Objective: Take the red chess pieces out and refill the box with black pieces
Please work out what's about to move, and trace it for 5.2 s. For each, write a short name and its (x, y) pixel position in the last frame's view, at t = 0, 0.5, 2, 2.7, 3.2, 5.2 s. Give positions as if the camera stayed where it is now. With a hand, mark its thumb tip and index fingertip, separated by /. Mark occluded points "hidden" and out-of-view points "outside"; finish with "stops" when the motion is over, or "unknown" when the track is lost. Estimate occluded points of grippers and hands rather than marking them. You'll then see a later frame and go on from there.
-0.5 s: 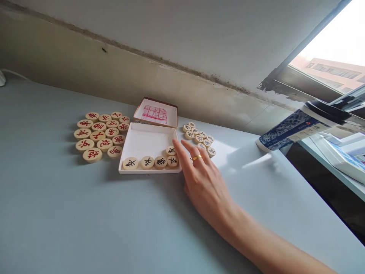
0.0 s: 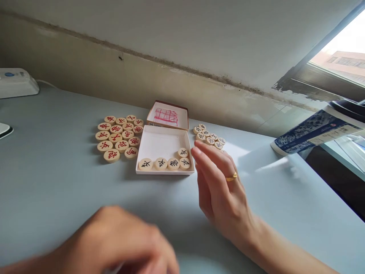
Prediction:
round wooden chess piece with black 士 character: hidden (172, 203) (168, 185) (170, 185) (167, 189) (170, 179)
right hand: (204, 170)/(186, 152) (171, 220)/(157, 224) (162, 193)/(159, 188) (168, 194)/(168, 191) (167, 194)/(169, 192) (168, 227)/(175, 244)

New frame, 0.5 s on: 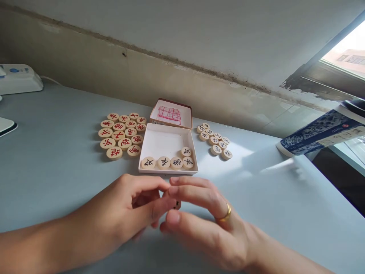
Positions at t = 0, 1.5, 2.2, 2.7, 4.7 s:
round wooden chess piece with black 士 character: (176, 203) (171, 184) (174, 185) (171, 189) (174, 179)
left hand: (179, 200)/(168, 212) (167, 191)/(178, 187) (165, 193)/(170, 192) (160, 195)/(170, 193) (163, 187)/(172, 183)
right hand: (175, 221)/(161, 224) (166, 193)/(162, 187) (171, 194)/(171, 191) (171, 194)/(172, 192) (172, 229)/(179, 246)

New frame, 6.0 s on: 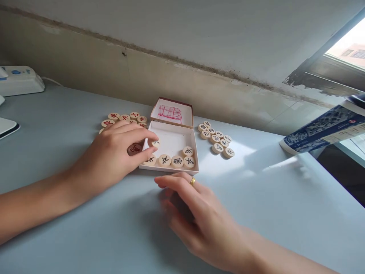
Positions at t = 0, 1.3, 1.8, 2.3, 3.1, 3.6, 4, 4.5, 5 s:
round wooden chess piece with black 士 character: (154, 143) (148, 148) stops
round wooden chess piece with black 馬 character: (218, 148) (218, 148) (218, 148) hidden hidden hidden (199, 157) (170, 192) (171, 191)
left hand: (157, 143)/(156, 141) (158, 162)/(158, 152) (159, 186)/(164, 185) (155, 186)/(154, 193) (156, 187)/(155, 195) (157, 188)/(157, 194) (163, 192)/(157, 197) (167, 194)/(155, 203) (169, 194)/(154, 196)
right hand: (171, 201)/(154, 185) (163, 210)/(153, 215) (163, 209)/(156, 217) (213, 153)/(204, 136) (206, 155)/(198, 149) (212, 158)/(200, 150) (200, 163)/(198, 141) (171, 203)/(163, 184) (181, 193)/(172, 189)

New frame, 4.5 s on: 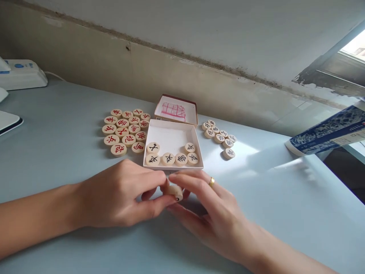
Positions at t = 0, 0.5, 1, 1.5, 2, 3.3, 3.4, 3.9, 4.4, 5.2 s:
round wooden chess piece with black 馬 character: (174, 193) (175, 191) (175, 187) (173, 188) (171, 192) (173, 188) (173, 186) (173, 182) stops
left hand: (171, 194)/(159, 202) (173, 194)/(157, 196) (170, 191)/(161, 192) (165, 188)/(164, 191) (167, 192)/(165, 193) (171, 188)/(168, 185) (171, 189)/(167, 186) (169, 186)/(165, 188) (167, 184)/(170, 183) (168, 184)/(172, 181)
right hand: (175, 203)/(167, 184) (185, 193)/(176, 189) (181, 196)/(169, 187) (180, 198)/(173, 196) (171, 203)/(170, 196) (182, 198)/(176, 190) (181, 199)/(177, 192) (177, 190)/(174, 188) (175, 188)/(176, 188) (177, 192)/(177, 186)

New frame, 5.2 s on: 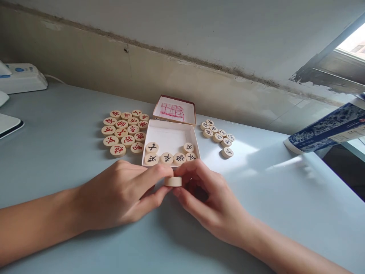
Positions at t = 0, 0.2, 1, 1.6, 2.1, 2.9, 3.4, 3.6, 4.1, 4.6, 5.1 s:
round wooden chess piece with black 馬 character: (173, 182) (172, 182) (174, 179) (171, 183) (172, 183) (173, 182) (170, 183) (171, 184) (171, 185) (175, 182) (184, 162)
left hand: (167, 183)/(171, 181) (163, 183)/(169, 182) (167, 182)/(174, 173) (164, 183)/(165, 185) (164, 191)/(171, 186) (163, 181)/(163, 188) (159, 182)/(165, 187) (160, 182)/(169, 185) (160, 184)/(167, 186) (165, 187)/(177, 177) (164, 181)/(177, 169)
right hand: (176, 191)/(175, 184) (171, 188)/(177, 188) (174, 194)/(178, 187) (173, 193)/(177, 188) (173, 193)/(179, 189) (180, 189)/(174, 190) (172, 191)/(169, 189) (171, 193)/(171, 190) (172, 196)/(175, 192) (176, 195)/(181, 189) (190, 171)/(189, 174)

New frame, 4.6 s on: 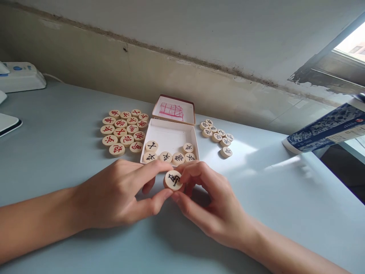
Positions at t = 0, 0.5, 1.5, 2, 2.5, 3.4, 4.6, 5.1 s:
round wooden chess piece with black 馬 character: (173, 180) (183, 161) (173, 146) (178, 149) stops
round wooden chess piece with black character: (226, 152) (226, 152) (226, 152) (226, 152) (226, 152) hidden (170, 191) (169, 195)
left hand: (164, 186)/(175, 176) (162, 179)/(176, 168) (157, 166)/(168, 151) (157, 165)/(166, 156) (157, 165)/(164, 157) (159, 198)/(175, 200) unknown
right hand: (175, 193)/(179, 188) (189, 170)/(188, 173) (172, 178)/(170, 149) (175, 173)/(175, 152) (176, 172)/(175, 155) (203, 155)/(197, 145) (177, 197)/(163, 185) (179, 197)/(171, 198)

